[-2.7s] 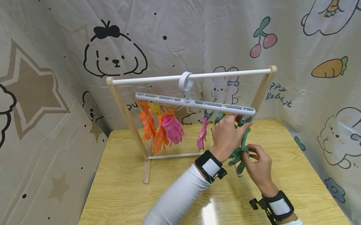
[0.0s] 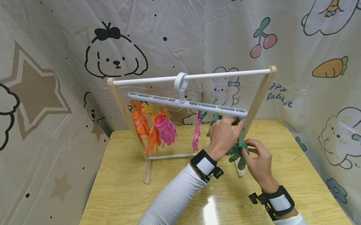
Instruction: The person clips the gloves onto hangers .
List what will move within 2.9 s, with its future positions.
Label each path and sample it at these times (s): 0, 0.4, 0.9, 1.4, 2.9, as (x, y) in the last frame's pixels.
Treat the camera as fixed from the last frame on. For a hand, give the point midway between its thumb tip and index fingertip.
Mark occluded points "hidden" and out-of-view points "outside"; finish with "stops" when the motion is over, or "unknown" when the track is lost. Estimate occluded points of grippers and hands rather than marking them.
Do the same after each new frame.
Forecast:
green glove: (239, 152) (239, 151) (239, 151) (239, 151) (233, 140)
left hand: (235, 125) (236, 126) (237, 126) (238, 124) (230, 137)

